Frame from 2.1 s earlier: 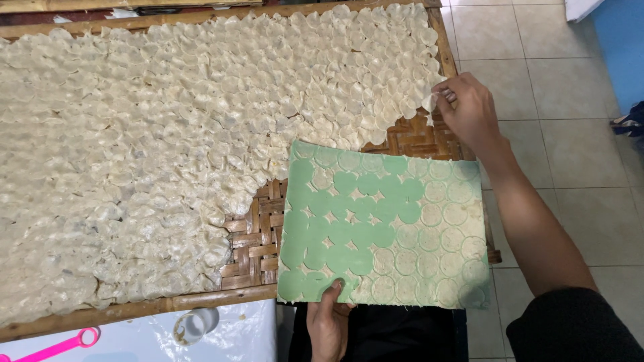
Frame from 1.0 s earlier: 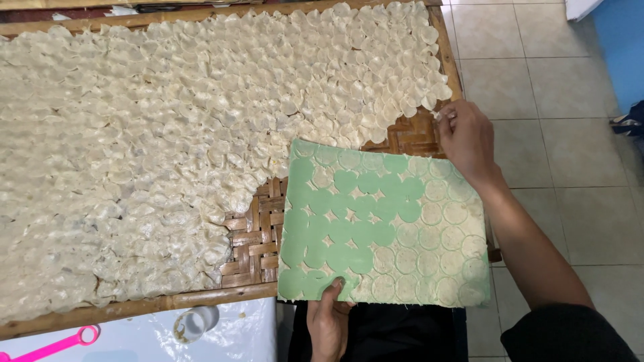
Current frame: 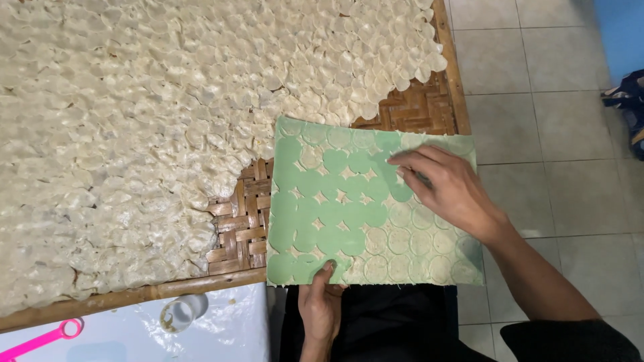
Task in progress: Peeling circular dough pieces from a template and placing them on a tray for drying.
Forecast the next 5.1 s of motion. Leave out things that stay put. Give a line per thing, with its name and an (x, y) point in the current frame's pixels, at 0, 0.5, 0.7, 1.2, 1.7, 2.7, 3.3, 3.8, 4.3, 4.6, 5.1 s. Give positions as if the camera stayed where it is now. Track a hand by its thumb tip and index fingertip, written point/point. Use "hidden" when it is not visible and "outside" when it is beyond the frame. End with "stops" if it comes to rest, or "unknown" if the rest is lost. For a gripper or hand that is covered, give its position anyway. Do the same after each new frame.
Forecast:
round dough piece: (413, 142) (413, 144) (414, 145) (415, 143) (413, 145) (424, 145) (413, 102) (418, 81) stops
right hand: (404, 174)/(394, 163) (415, 155)/(409, 142) (433, 133)/(423, 125) (423, 145)/(412, 134) (430, 148)/(407, 143) (431, 148)/(431, 144) (425, 99)/(426, 96) (416, 78)/(421, 71) (427, 77)/(415, 59) (417, 85)/(403, 66) (359, 145)/(350, 138)

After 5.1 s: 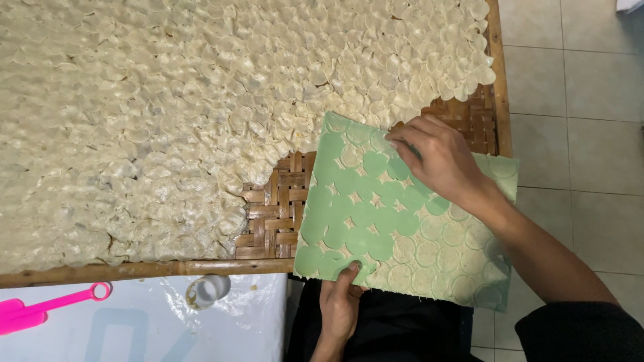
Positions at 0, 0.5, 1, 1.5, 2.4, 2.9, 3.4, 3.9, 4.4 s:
round dough piece: hidden hidden hidden (393, 144) (441, 117) (445, 103) (444, 109) stops
right hand: (398, 146)/(391, 137) (389, 144)/(386, 141) (388, 148)/(385, 143) (388, 146)/(389, 139) (448, 110)/(450, 106) (447, 95)/(452, 88) (472, 91)/(451, 67) (416, 158)/(414, 149) (409, 161)/(408, 150)

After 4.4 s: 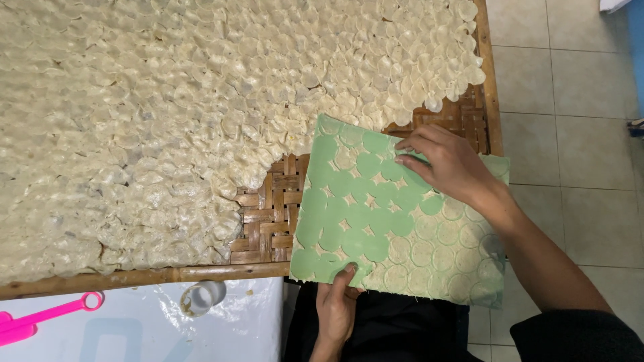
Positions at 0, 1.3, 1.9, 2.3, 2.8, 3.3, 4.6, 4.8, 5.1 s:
green template sheet: (402, 215) (371, 200) (300, 197) (346, 165) (352, 238) (340, 255) stops
round dough piece: hidden hidden hidden hidden hidden (325, 230) (315, 236) (318, 226) (311, 236)
left hand: (349, 272)/(348, 251) (333, 283)/(319, 247) (359, 289)/(355, 266) (214, 307)/(255, 248) (311, 317)/(312, 286) (321, 326)/(315, 306) (323, 317)/(316, 297) (323, 316)/(316, 300) (323, 319)/(320, 306)
right hand: (401, 161)/(400, 150) (423, 283)/(418, 272) (375, 269)/(362, 216) (428, 233)/(417, 173) (440, 207)/(399, 179) (340, 239)/(325, 221) (329, 241)/(322, 236) (330, 236)/(317, 208) (326, 227)/(317, 213)

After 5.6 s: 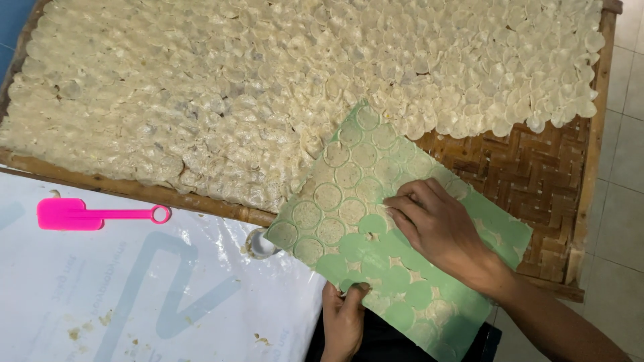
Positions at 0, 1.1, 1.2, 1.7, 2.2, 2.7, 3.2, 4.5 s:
round dough piece: (391, 204) (411, 202) (413, 205) (443, 169) (432, 132) stops
round dough piece: (352, 211) (351, 210) (351, 210) (350, 208) (350, 209) (351, 209) (352, 212) (446, 172)
right hand: (395, 212)/(389, 202) (423, 216)/(413, 207) (424, 215)/(417, 206) (449, 177)/(445, 165) (443, 126)/(437, 117) (456, 128)/(440, 103) (374, 204)/(361, 191) (451, 179)/(447, 168)

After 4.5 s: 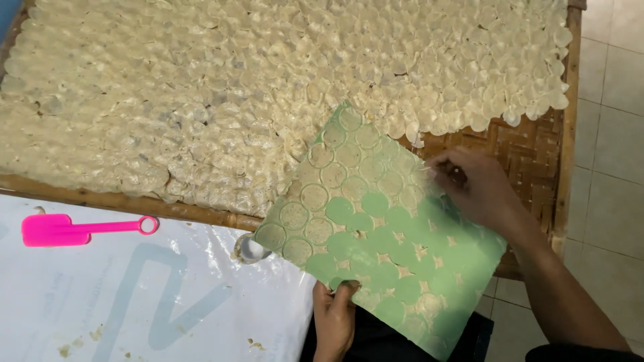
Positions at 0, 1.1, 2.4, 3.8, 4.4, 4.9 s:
round dough piece: (431, 173) (428, 133) stops
round dough piece: (354, 188) (355, 188) (425, 171) (447, 134) stops
right hand: (436, 180)/(431, 169) (375, 200)/(354, 182) (434, 180)/(432, 174) (345, 214)/(332, 193) (321, 205)/(319, 198) (322, 209)/(318, 200)

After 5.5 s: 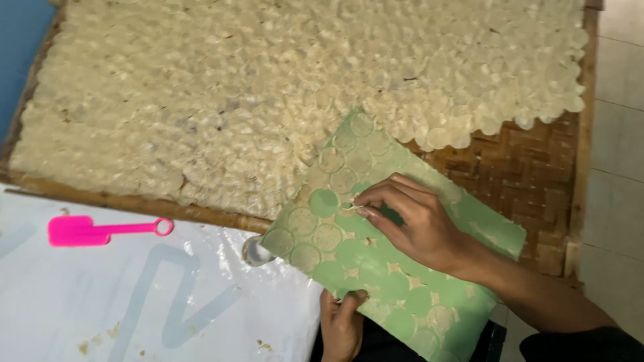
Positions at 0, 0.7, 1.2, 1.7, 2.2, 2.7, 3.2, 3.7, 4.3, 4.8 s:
green template sheet: (390, 239) (408, 246) (414, 246) (420, 246) (419, 246) (420, 246) (419, 246) (421, 245) (422, 246) (428, 247)
round dough piece: (354, 206) (477, 137) (476, 134) (476, 134) (476, 134) (476, 134) (476, 134) (476, 134) (476, 134) hidden
round dough piece: (327, 237) (347, 234) (351, 232) (354, 233) (354, 234) (356, 233) (366, 239) (494, 147) (524, 117) hidden
left hand: (361, 299)/(357, 277) (370, 301)/(371, 280) (373, 297)/(375, 280) (375, 298)/(379, 282) (376, 297)/(381, 285) (376, 298)/(382, 284) (375, 298)/(378, 281) (378, 297)/(380, 277) (378, 296)/(379, 276) (380, 296)/(386, 280)
right hand: (364, 213)/(361, 206) (486, 137)/(489, 128) (490, 135)/(493, 111) (367, 229)/(355, 210) (366, 239)/(349, 225) (363, 240)/(360, 229) (376, 246)/(368, 237) (501, 152)/(501, 142) (524, 118)/(535, 102) (459, 163)/(456, 146)

